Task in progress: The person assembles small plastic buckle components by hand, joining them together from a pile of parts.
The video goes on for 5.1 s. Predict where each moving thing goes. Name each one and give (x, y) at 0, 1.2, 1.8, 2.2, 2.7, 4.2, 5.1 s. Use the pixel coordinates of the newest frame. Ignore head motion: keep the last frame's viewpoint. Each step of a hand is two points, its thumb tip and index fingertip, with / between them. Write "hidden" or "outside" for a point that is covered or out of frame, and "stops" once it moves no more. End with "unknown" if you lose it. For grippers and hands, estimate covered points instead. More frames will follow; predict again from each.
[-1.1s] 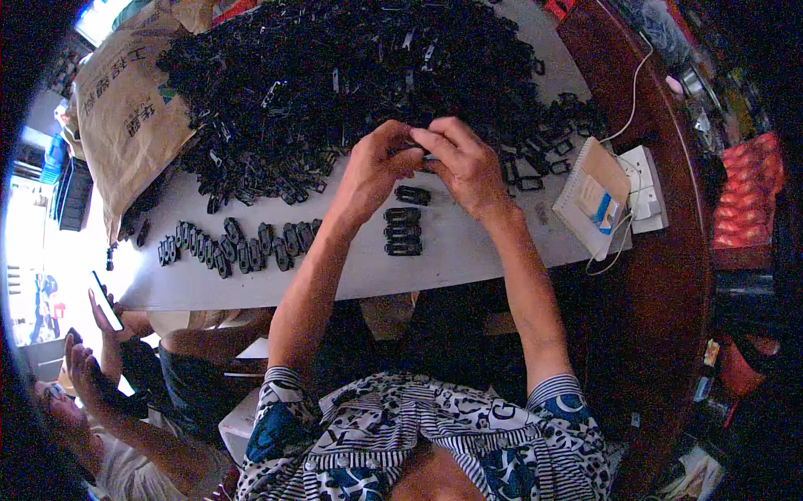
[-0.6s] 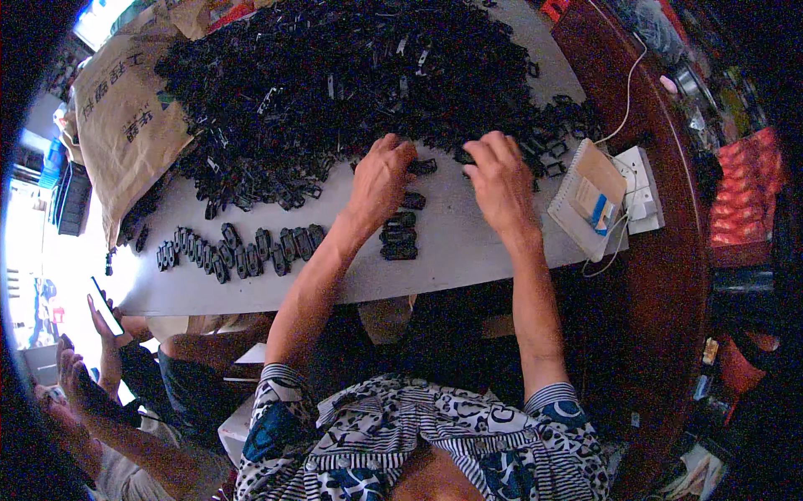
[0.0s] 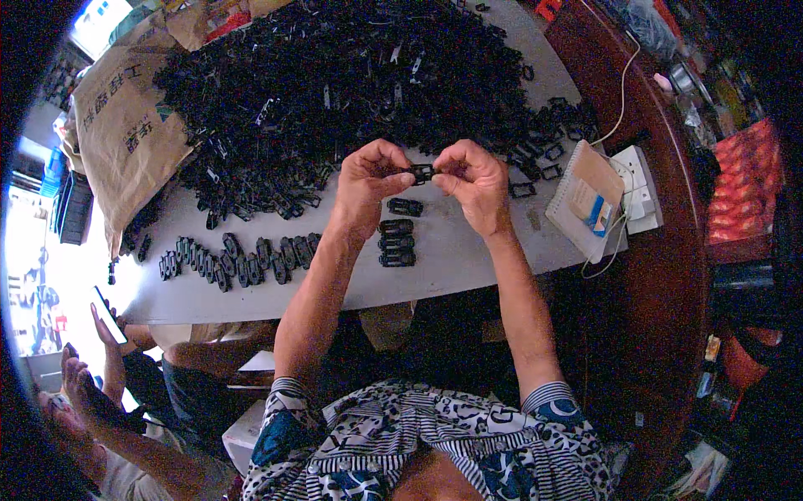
black plastic buckle: (420, 173) (403, 180) (402, 172) (401, 166) (404, 182) (404, 211) (394, 212)
black rectangular buckle frame: hidden hidden (436, 167) (419, 162) (410, 182) hidden hidden
black plastic buckle: (404, 207) (404, 207) (404, 207) (404, 207) (404, 207) (385, 227) hidden
black plastic buckle: (397, 227) (397, 227) (397, 227) (397, 227) (397, 227) (379, 240) hidden
black plastic buckle: (397, 243) (397, 243) (397, 243) (397, 243) (397, 243) (378, 248) hidden
black plastic buckle: (397, 258) (397, 258) (397, 258) (397, 258) (397, 258) (365, 264) (300, 263)
left hand: (414, 178)/(401, 165) (389, 186)/(397, 168) (416, 182)/(413, 166) (403, 163)/(402, 159) (388, 191)/(393, 173) (363, 279)/(375, 253) (297, 282)/(285, 256)
right hand: (433, 174)/(438, 163) (491, 170)/(486, 151) (448, 161)/(443, 152) (418, 173)/(420, 151) (418, 189)/(418, 171) (402, 222)/(399, 189) (345, 269)/(326, 222)

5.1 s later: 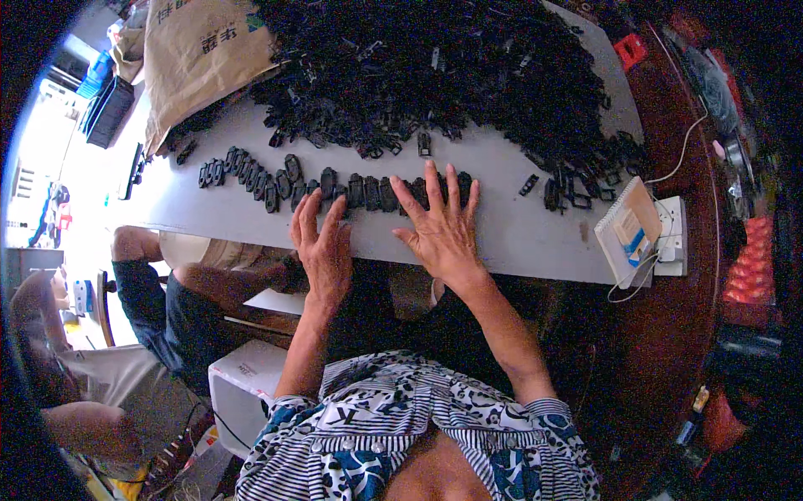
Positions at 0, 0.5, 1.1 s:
black plastic buckle: (463, 189) (463, 188) (443, 188)
black plastic buckle: (389, 194) (355, 202) (355, 202)
left hand: (342, 230)/(341, 199) (277, 164)/(258, 139) (278, 166)/(258, 143)
right hand: (397, 231)/(396, 178) (402, 229)/(399, 177) (377, 230)/(376, 177)

